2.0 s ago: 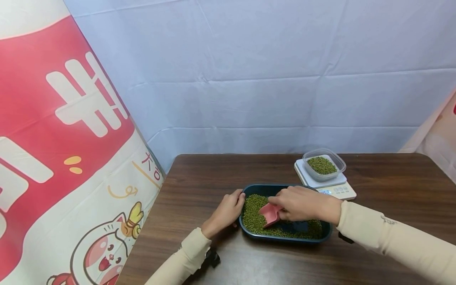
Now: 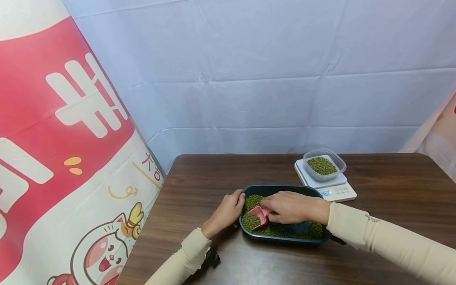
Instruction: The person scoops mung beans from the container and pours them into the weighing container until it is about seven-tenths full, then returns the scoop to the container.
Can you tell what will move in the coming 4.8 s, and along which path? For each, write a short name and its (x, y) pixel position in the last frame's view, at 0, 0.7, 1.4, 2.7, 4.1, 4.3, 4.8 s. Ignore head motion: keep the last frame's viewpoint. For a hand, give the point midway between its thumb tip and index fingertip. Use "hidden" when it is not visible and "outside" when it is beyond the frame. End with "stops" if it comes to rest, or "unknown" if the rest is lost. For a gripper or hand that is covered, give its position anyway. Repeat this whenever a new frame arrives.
pink plastic scoop: (259, 218) (260, 216) (265, 208) (276, 189) (296, 175) (298, 173) (306, 169)
right hand: (273, 215) (277, 214) (284, 208) (296, 190) (314, 176) (316, 175) (323, 171)

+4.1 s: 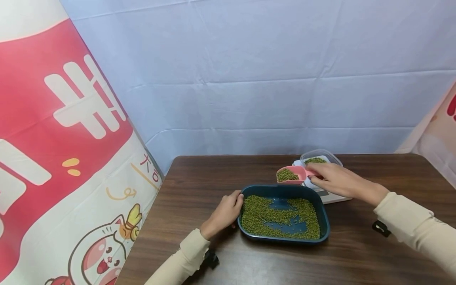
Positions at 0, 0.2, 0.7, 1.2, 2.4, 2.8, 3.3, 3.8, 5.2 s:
pink plastic scoop: (294, 175) (296, 173) (304, 169) (311, 165) (328, 162) (334, 162) (338, 163) (339, 160) (342, 160)
right hand: (311, 176) (313, 176) (320, 172) (328, 169) (345, 164) (351, 163) (355, 163) (356, 160) (362, 162)

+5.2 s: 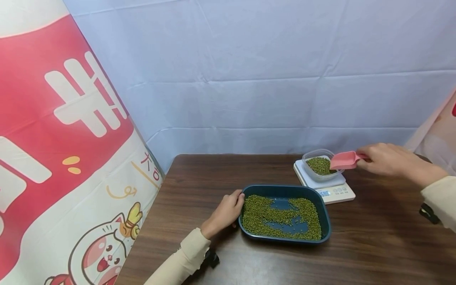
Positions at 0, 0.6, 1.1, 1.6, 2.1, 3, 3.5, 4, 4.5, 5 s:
pink plastic scoop: (345, 160) (345, 160) (340, 162) (328, 173) (316, 189) (306, 205) (302, 206) (294, 206) (285, 206) (279, 207)
right hand: (364, 163) (363, 162) (360, 165) (347, 174) (332, 187) (323, 203) (318, 205) (309, 204) (302, 204) (293, 206)

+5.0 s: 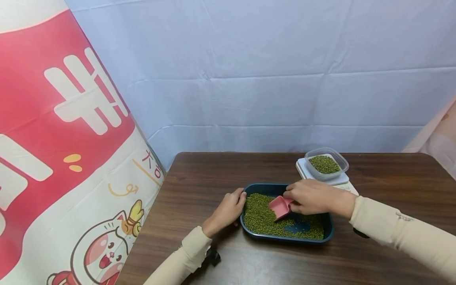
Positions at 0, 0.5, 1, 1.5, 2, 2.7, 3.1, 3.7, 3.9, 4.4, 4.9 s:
pink plastic scoop: (281, 207) (275, 209) (270, 213) (262, 217) (259, 218) (260, 218) (261, 217) (261, 214) (261, 213) (264, 210) (268, 205)
right hand: (296, 205) (289, 208) (284, 212) (276, 216) (275, 217) (278, 216) (279, 216) (279, 213) (279, 213) (282, 211) (288, 206)

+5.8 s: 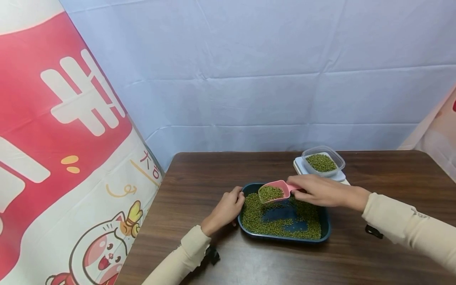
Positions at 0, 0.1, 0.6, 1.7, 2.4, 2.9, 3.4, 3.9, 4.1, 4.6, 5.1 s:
pink plastic scoop: (276, 191) (278, 190) (285, 186) (308, 168) (323, 161) (332, 158) (338, 156) (342, 156) (342, 156) (343, 153) (345, 153)
right hand: (298, 193) (300, 192) (307, 188) (328, 172) (343, 165) (352, 162) (356, 159) (358, 159) (359, 160) (360, 154) (360, 153)

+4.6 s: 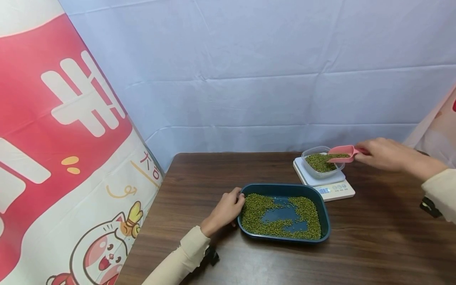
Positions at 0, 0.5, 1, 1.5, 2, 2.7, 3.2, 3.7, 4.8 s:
pink plastic scoop: (343, 154) (344, 153) (344, 154) (339, 155) (329, 159) (312, 173) (296, 185) (281, 195) (273, 209)
right hand: (359, 154) (360, 153) (359, 154) (356, 155) (347, 160) (328, 173) (313, 184) (299, 196) (292, 210)

